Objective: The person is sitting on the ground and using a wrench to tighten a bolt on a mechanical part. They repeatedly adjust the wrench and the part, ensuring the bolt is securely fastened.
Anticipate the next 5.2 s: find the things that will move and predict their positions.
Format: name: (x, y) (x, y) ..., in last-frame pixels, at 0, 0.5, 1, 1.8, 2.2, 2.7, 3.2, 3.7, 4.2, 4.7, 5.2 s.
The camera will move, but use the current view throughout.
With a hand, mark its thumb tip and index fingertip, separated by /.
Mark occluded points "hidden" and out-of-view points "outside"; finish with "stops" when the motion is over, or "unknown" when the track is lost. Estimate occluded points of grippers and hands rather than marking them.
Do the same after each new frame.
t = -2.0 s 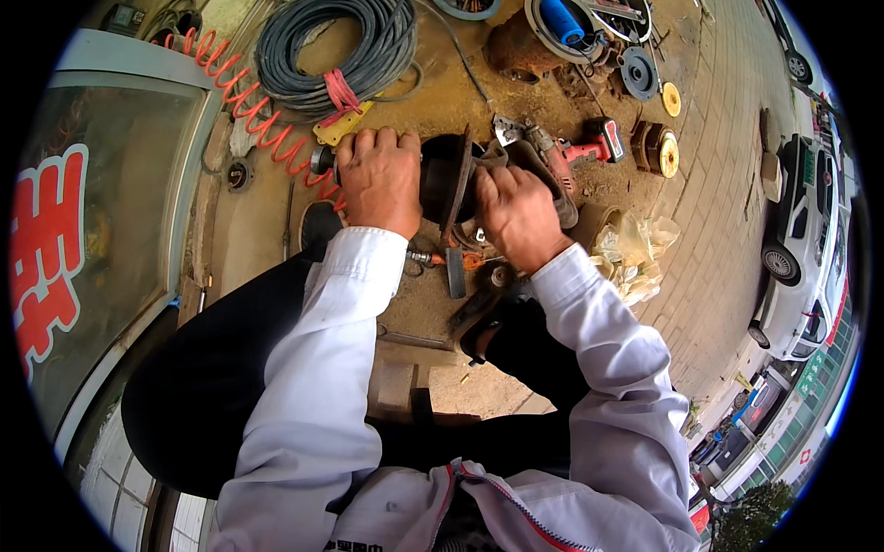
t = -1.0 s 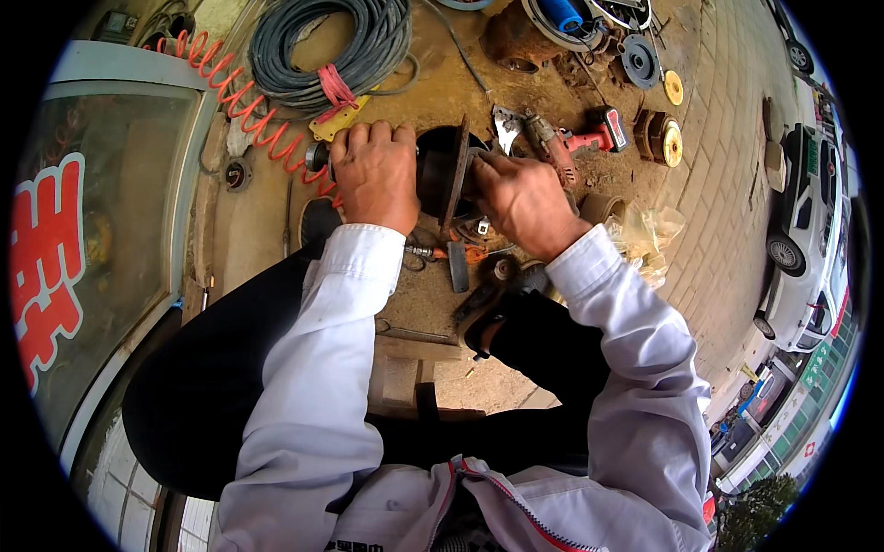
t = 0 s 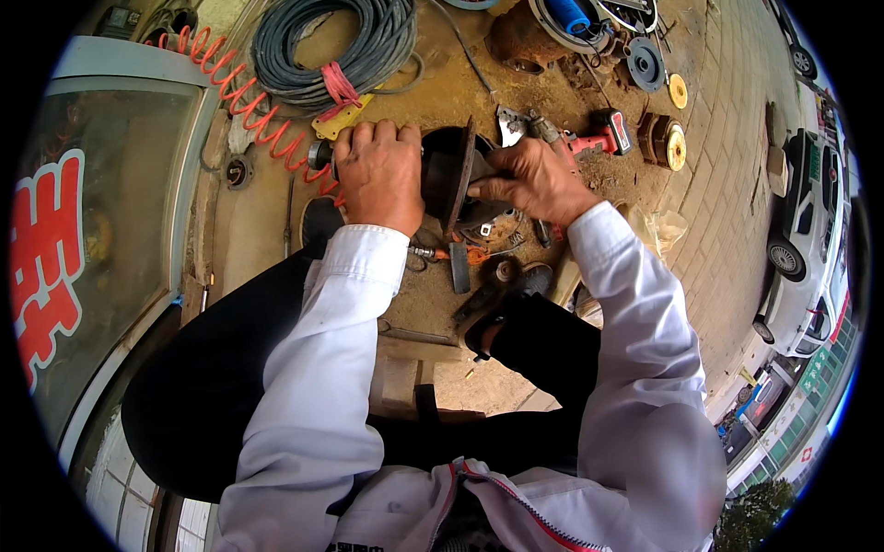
dark brown rag: (490, 193) (514, 156) (620, 174) stops
left hand: (398, 171)/(408, 141) (395, 174)/(404, 143) (392, 170)/(401, 137) (396, 173)/(405, 137) (393, 177)/(405, 139) (390, 176)/(406, 133) (396, 176)/(406, 133) (397, 177)/(409, 135) (396, 173)/(407, 135) (450, 163)/(434, 114) (462, 167)/(438, 140)
right hand: (468, 193)/(483, 183) (531, 154)/(533, 141) (547, 212)/(561, 173) (476, 191)/(484, 181) (488, 194)/(501, 187) (489, 192)/(492, 186) (487, 184)/(494, 202) (491, 187)/(490, 199) (491, 187)/(486, 199) (494, 183)/(486, 192) (576, 212)/(569, 211)

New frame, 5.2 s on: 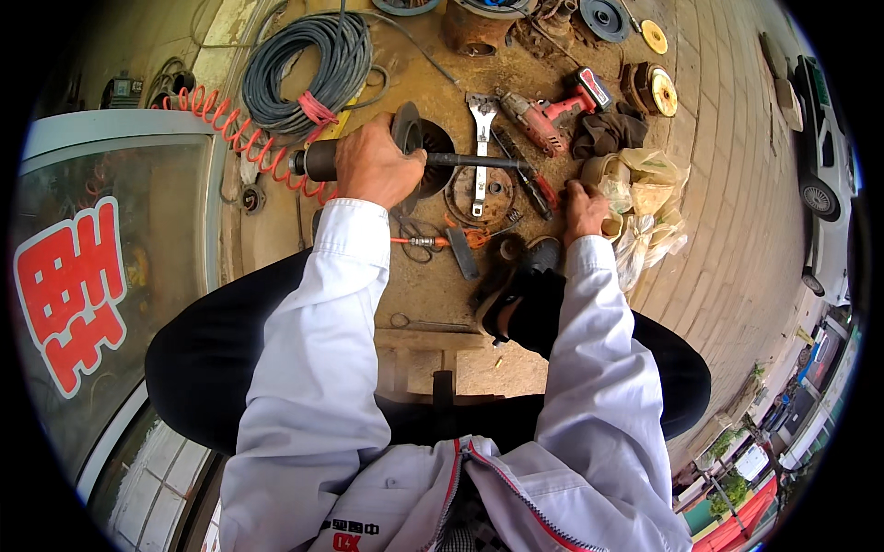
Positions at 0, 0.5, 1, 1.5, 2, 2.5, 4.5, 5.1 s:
thin flat dark metal blade: hidden hidden hidden hidden hidden hidden (531, 66) (586, 151)
left hand: (418, 151)/(395, 133) (412, 154)/(384, 127) (415, 156)/(389, 129) (410, 169)/(386, 135) (406, 164)/(389, 137) (406, 174)/(386, 140) (422, 180)/(399, 132) (419, 153)/(396, 129)
right hand: (565, 178)/(561, 179) (541, 207)/(554, 203) (514, 211)/(521, 208) (522, 208)/(531, 209) (525, 210)/(538, 203) (523, 208)/(534, 201) (548, 70)/(550, 84) (569, 151)/(568, 151)

